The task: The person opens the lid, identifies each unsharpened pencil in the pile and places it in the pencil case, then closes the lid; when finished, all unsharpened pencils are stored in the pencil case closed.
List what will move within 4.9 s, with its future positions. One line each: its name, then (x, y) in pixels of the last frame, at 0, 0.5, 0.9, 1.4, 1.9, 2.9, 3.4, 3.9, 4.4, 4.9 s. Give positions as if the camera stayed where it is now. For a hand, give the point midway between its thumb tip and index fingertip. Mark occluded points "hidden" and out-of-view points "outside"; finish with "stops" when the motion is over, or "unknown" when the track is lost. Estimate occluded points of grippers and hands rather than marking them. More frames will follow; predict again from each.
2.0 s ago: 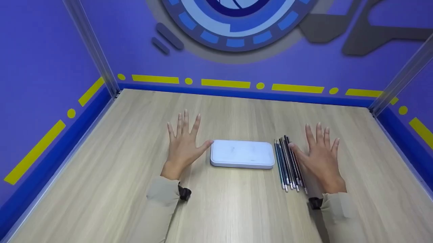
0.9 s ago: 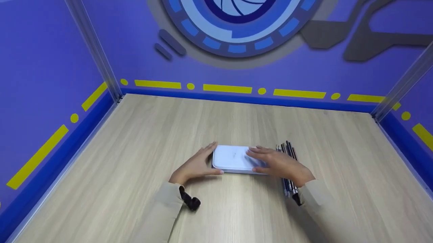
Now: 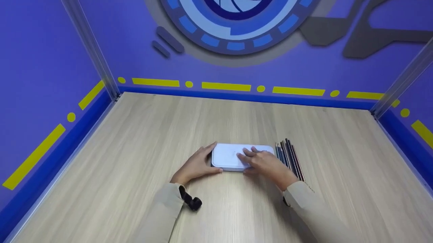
pale blue pencil case: (243, 157) (242, 157) (242, 158) (243, 157) (243, 157) (243, 157) (243, 156) (244, 152) (243, 147) (243, 146)
right hand: (243, 166) (244, 165) (245, 165) (245, 165) (247, 163) (266, 149) (270, 144) (273, 131) (278, 122) (276, 122)

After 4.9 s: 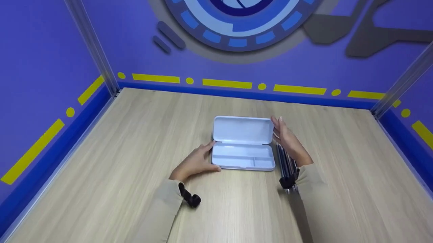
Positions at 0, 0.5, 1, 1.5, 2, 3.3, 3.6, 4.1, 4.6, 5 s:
red pencil: hidden hidden hidden hidden hidden (302, 169) (302, 167) (304, 166) (300, 154) (287, 140)
right hand: (277, 120) (275, 124) (274, 126) (273, 127) (274, 131) (300, 162) (300, 161) (300, 160) (299, 151) (288, 141)

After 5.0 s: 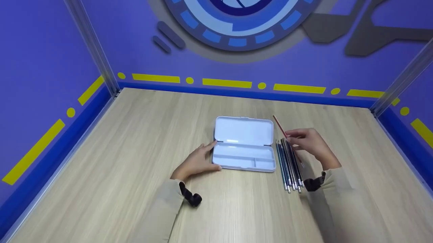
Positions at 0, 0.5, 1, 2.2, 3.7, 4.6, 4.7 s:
red pencil: (288, 139) (268, 137) (250, 139) (241, 155) stops
right hand: (288, 139) (268, 137) (251, 141) (245, 155) (293, 153) (298, 159) (298, 158)

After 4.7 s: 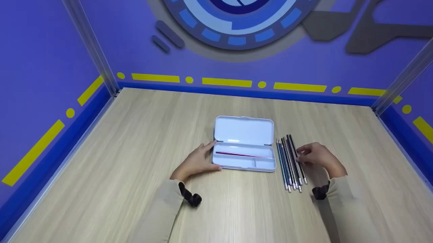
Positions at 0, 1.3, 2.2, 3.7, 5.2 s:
black pencil: (298, 159) (295, 145) (261, 139) (241, 152) (244, 155)
right hand: (299, 158) (296, 146) (266, 143) (245, 155) (276, 147)

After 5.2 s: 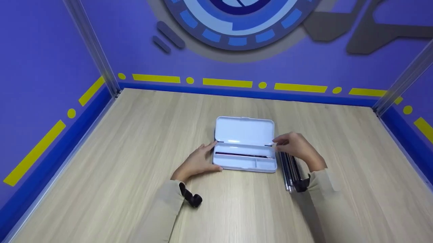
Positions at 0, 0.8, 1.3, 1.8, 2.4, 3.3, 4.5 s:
dark striped pencil: hidden (295, 160) (297, 160) (300, 160) (299, 157) (283, 139) (246, 144)
right hand: (277, 148) (294, 155) (297, 158) (298, 159) (298, 155) (287, 142) (250, 147)

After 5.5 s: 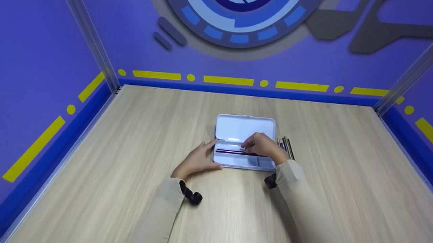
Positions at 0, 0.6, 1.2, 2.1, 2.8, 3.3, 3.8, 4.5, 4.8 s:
black and gold pencil: hidden hidden hidden (295, 164) (299, 164) (300, 162) (295, 151) (272, 137) (263, 135)
right hand: (246, 152) (257, 149) (279, 147) (294, 158) (296, 159) (297, 157) (294, 148) (273, 139) (262, 138)

